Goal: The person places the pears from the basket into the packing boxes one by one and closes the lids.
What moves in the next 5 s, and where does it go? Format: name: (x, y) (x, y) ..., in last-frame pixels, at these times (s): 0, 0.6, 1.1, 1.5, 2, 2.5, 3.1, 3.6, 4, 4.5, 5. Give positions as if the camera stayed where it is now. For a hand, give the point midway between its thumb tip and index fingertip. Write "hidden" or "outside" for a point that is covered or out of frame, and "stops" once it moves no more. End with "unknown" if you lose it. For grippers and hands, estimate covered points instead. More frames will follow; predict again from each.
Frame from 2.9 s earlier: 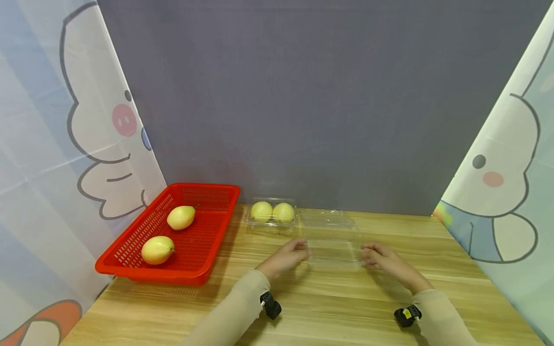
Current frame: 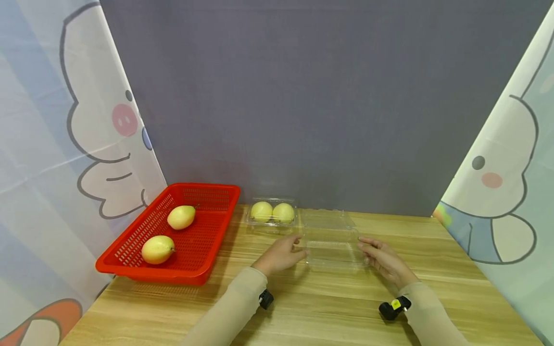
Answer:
left hand: (306, 246) (299, 236) (281, 227) (256, 221) (220, 215) (197, 217) (178, 235) (169, 247) (161, 249) (163, 252) unknown

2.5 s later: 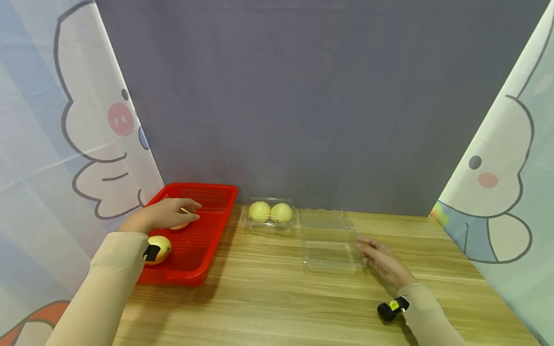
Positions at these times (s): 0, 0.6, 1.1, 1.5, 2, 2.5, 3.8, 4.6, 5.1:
yellow pear: (157, 250) (157, 250) (154, 251) (156, 250) (158, 252) hidden hidden (185, 229) (202, 225)
left hand: (194, 217) (175, 235) (166, 248) (157, 250) (159, 252) unknown

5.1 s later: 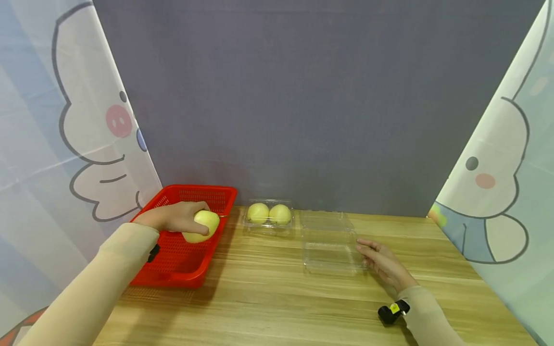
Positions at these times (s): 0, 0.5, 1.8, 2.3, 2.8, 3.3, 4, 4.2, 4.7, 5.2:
yellow pear: (201, 227) (211, 227) (257, 234) (278, 236) (298, 234) (315, 233) (337, 241) (340, 244) (344, 247) (343, 250)
left hand: (202, 230) (213, 229) (261, 237) (283, 237) (304, 230) (321, 230) (343, 240) (347, 242) (350, 247) (349, 246)

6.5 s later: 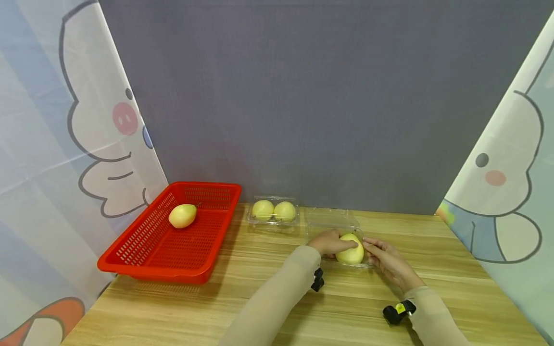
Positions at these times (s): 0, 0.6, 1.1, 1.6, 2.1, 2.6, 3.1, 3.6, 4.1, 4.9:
left hand: (353, 248) (352, 238) (348, 234) (341, 226) (327, 214) (309, 205) (280, 194) (231, 188) (207, 194) (187, 211)

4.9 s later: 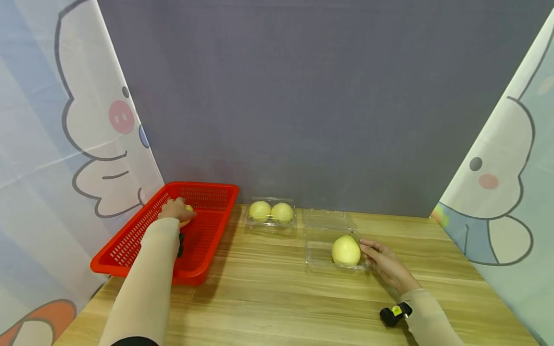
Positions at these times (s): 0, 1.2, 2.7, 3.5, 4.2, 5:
yellow pear: (180, 215) (181, 220) (184, 229) (191, 224) (195, 215) (205, 208)
left hand: (184, 211) (178, 221) (183, 234) (190, 226) (196, 214) (207, 206)

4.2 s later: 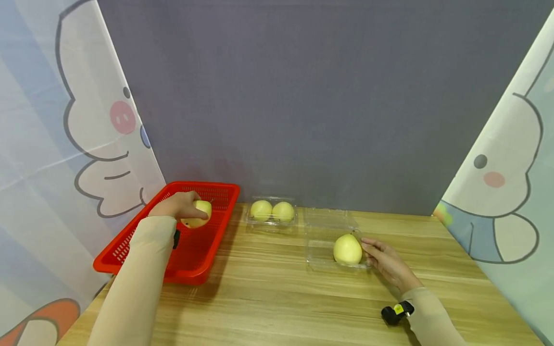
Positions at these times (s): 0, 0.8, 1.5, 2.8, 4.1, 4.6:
yellow pear: (197, 214) (207, 208) (223, 207) (268, 215) (314, 231) (320, 236)
left hand: (197, 214) (208, 205) (224, 204) (272, 213) (319, 229) (325, 233)

